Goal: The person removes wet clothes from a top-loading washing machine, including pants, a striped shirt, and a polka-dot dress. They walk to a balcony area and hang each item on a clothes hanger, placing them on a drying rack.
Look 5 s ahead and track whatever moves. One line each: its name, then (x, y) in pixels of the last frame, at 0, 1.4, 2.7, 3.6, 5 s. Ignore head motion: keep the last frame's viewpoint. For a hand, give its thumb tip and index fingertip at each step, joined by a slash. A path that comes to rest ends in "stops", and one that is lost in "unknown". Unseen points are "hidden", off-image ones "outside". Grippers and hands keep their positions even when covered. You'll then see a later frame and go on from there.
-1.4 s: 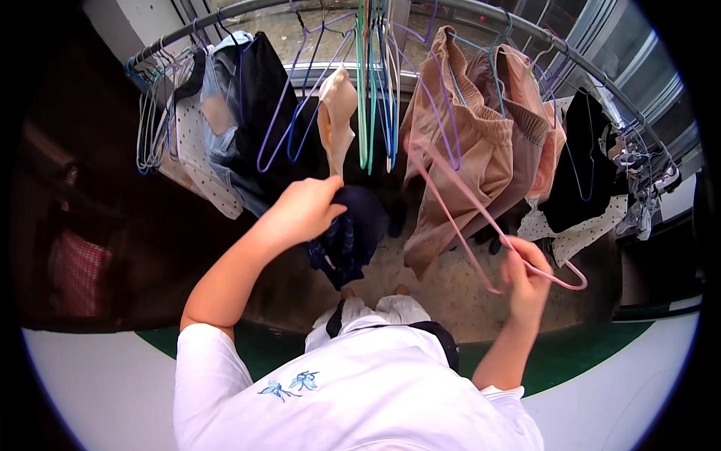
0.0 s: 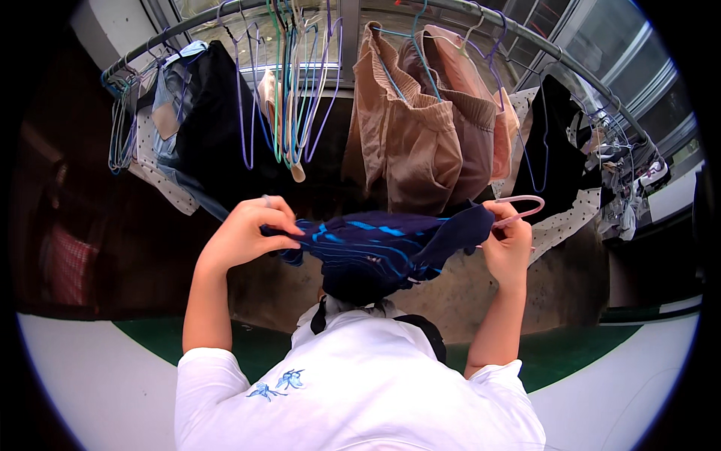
navy striped polo shirt: (377, 246) (346, 212) (342, 220) (371, 252) (528, 291)
pink clothes hanger: (496, 216) (326, 200) (284, 186) (360, 237) (587, 318)
left hand: (294, 248)/(301, 227) (233, 193)/(237, 180) (234, 199)/(236, 196) (278, 224)/(288, 215) (482, 237)/(489, 225)
right hand: (473, 219)/(476, 211) (469, 209)/(457, 207) (499, 199)/(505, 189) (452, 262)/(450, 247) (605, 322)/(610, 323)

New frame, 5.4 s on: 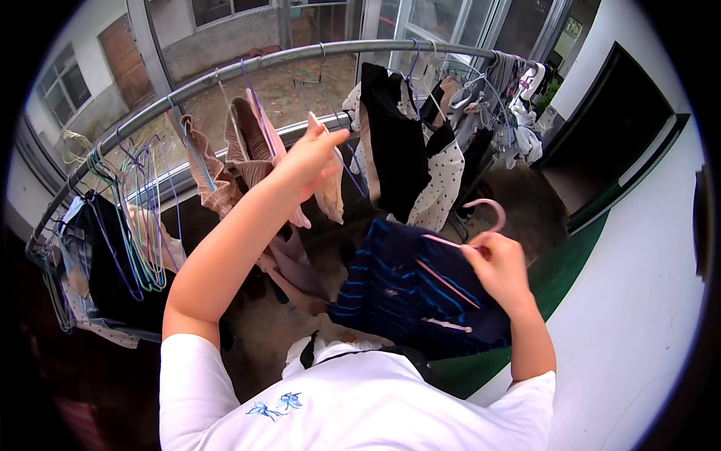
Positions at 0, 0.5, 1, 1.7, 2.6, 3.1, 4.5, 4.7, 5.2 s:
navy striped polo shirt: (417, 291) (409, 197) (380, 158) hidden hidden hidden hidden hidden hidden
pink clothes hanger: (456, 257) (390, 121) (372, 98) hidden hidden hidden hidden hidden hidden
blue wire hanger: (354, 167) (316, 173) hidden hidden hidden hidden hidden hidden hidden
left hand: (343, 138)/(323, 131) (319, 149)/(320, 144) (356, 151)/(371, 134) (553, 218)/(547, 210) (555, 158)/(556, 153) (525, 107)/(520, 103) (498, 50)/(499, 48) stops
right hand: (462, 247)/(469, 248) (394, 106)/(402, 116) (367, 97)/(370, 94) (562, 218)/(567, 220) (578, 162)/(582, 154) (546, 103)/(546, 97) (512, 62)/(512, 61) (511, 57)/(510, 56) (513, 53)/(514, 53)

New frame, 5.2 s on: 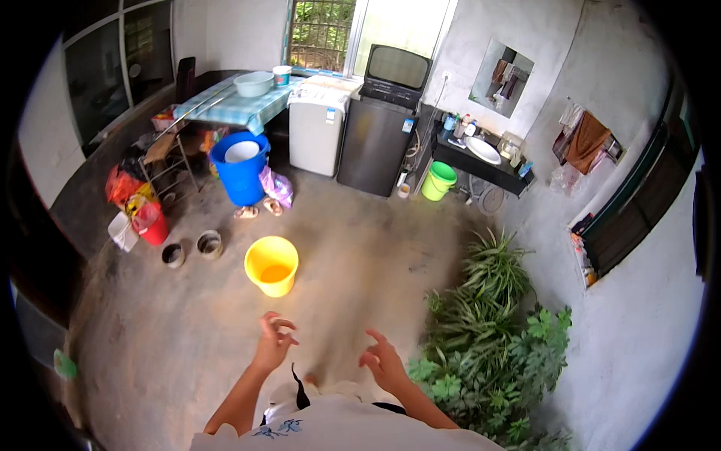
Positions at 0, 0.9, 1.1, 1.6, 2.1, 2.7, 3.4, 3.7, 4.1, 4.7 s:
brown shorts with white pockets: hidden hidden hidden (374, 137) (374, 137) (369, 148) (387, 71) (391, 61) (388, 52) (434, 76)
purple camouflage garment: hidden hidden hidden (392, 129) (392, 129) (389, 130) (407, 75) (408, 76) hidden hidden
left hand: (293, 337)/(284, 319) (340, 144)/(339, 139) (362, 111)/(364, 106) (375, 101)/(376, 96) (368, 133)/(365, 130) (359, 145)/(358, 147) (382, 71)/(384, 70) (389, 58)/(393, 57) (398, 42)/(401, 40) (430, 55)/(436, 52)
right hand: (368, 355)/(369, 337) (399, 137)/(401, 130) (408, 123)/(411, 116) (403, 103)/(403, 101) (386, 150)/(386, 152) (382, 146)/(384, 150) (416, 76)/(415, 79) (411, 73)/(413, 76) (399, 69)/(399, 69) (445, 41)/(447, 48)

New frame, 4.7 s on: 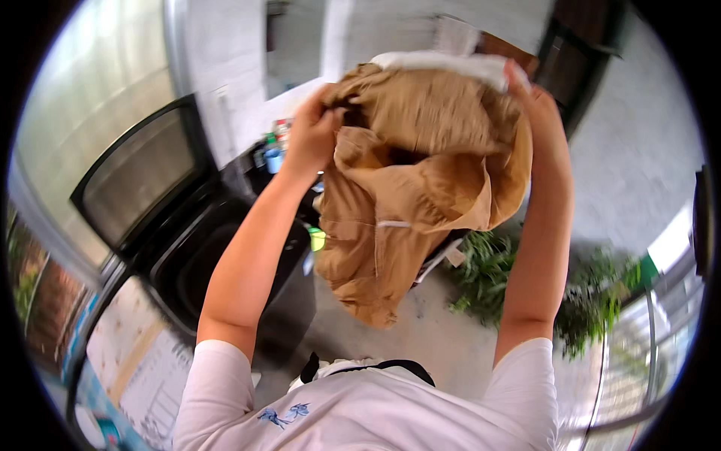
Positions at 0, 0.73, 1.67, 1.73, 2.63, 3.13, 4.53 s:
brown shorts with white pockets: (411, 180) (537, 302) (583, 345) (587, 351) (620, 375) (644, 361) (648, 306)
purple camouflage garment: hidden (605, 328) (629, 345) (632, 350) (654, 369) (665, 358) (670, 293)
left hand: (343, 111)/(356, 89) (572, 271)/(574, 271) (614, 357)/(614, 363) (616, 360)/(615, 366) (636, 373)/(633, 373) (654, 347)/(656, 347) (654, 310)/(654, 300)
right hand: (501, 75)/(490, 96) (632, 321)/(629, 325) (619, 379)/(619, 382) (610, 384)/(612, 387) (641, 394)/(639, 406) (649, 369)/(648, 370) (672, 290)/(670, 288)

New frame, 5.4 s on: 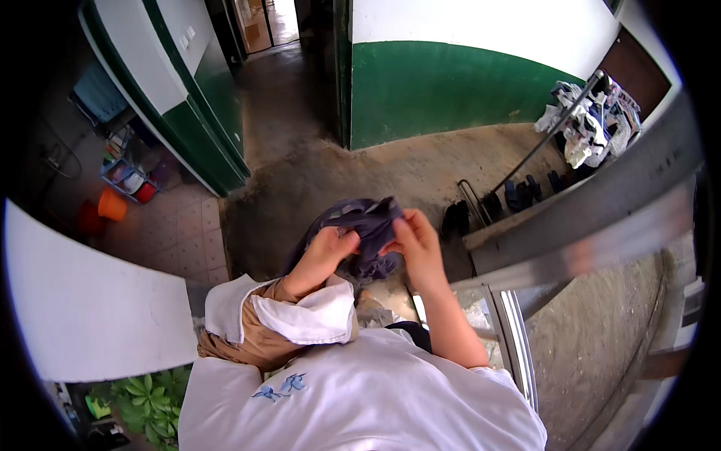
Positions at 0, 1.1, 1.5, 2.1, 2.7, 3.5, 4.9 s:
brown shorts with white pockets: (274, 319) (380, 86) (433, 48) (477, 45) (520, 53) (551, 63) (564, 71)
purple camouflage garment: (358, 235) (453, 78) (481, 72) (520, 63) (550, 76) (571, 86) (577, 85)
left hand: (360, 241)/(367, 223) (453, 87)/(458, 104) (488, 62)/(490, 68) (519, 60)/(515, 62) (552, 71)/(552, 76) (574, 85)/(573, 88) (581, 90)/(582, 92)
right hand: (397, 221)/(390, 218) (456, 54)/(453, 59) (494, 78)/(491, 83) (531, 61)/(531, 63) (552, 75)/(554, 77) (572, 88)/(571, 90) (580, 84)/(577, 84)

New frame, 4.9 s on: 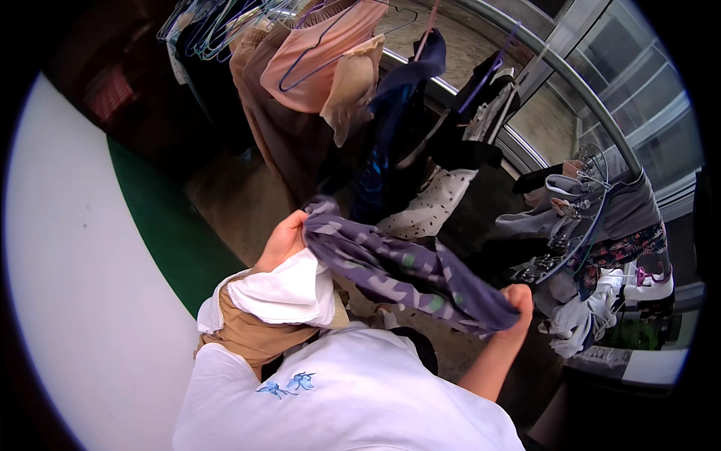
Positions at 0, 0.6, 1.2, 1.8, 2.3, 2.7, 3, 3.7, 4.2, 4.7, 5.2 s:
brown shorts with white pockets: (270, 310) (205, 257) (191, 210) (168, 176) (137, 149) (141, 130) (142, 123) (137, 110) stops
purple camouflage garment: (406, 274) (303, 195) (278, 174) (254, 159) (190, 129) (189, 116) (180, 93) (190, 80) (189, 94) (174, 96) (187, 102)
left hand: (312, 215)/(334, 212) (266, 173)/(278, 149) (253, 157)/(277, 156) (240, 159)/(253, 149) (193, 102)/(205, 96) (186, 107)/(202, 109) (195, 101)/(202, 100) (180, 66)/(183, 60) (192, 77)/(200, 88) (177, 105)/(198, 74) (176, 102)/(187, 104)
right hand: (517, 297)/(510, 306) (354, 202)/(335, 201) (291, 180)/(319, 144) (278, 140)/(267, 116) (230, 141)/(238, 128) (201, 97)/(214, 88) (193, 81)/(205, 74) (225, 94)/(226, 88) (185, 111)/(205, 92) (182, 81)/(187, 87) (211, 81)/(219, 80)

